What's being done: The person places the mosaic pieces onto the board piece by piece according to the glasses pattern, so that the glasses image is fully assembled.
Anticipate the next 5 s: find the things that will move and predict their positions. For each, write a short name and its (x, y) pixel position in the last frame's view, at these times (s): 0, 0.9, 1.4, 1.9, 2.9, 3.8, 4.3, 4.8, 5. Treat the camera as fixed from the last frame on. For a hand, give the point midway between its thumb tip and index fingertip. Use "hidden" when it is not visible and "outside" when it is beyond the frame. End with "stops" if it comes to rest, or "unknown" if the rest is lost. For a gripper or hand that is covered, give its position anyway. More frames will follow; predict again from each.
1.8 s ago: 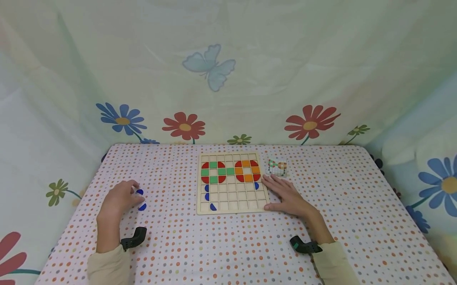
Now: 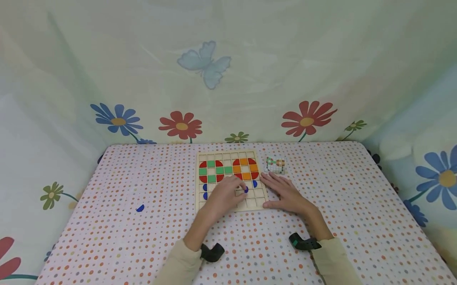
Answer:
blue semicircle mosaic piece: (246, 190) hidden hidden (257, 192) stops
blue semicircle mosaic piece: (141, 208) (141, 208) (141, 208) (141, 208) (142, 207) (146, 203) (150, 201) (205, 200) (237, 203)
left hand: (254, 194) (269, 194) (268, 196) (212, 197) (155, 208) (158, 205) (164, 203) (218, 201) (248, 203)

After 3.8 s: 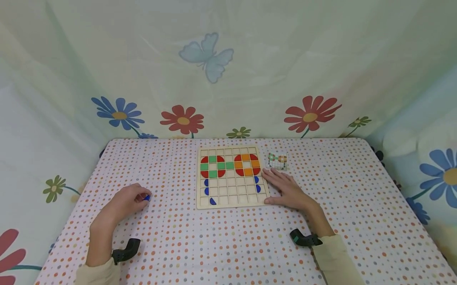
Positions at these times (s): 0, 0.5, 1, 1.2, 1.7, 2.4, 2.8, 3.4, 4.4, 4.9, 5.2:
blue semicircle mosaic piece: (147, 198) (152, 196) (207, 196) (238, 199) (256, 198) hidden hidden (255, 199) hidden hidden (255, 200)
left hand: (159, 200) (165, 198) (220, 197) (249, 199) (267, 200) (266, 201) (267, 201) (266, 202) (267, 202) (267, 199) (266, 192)

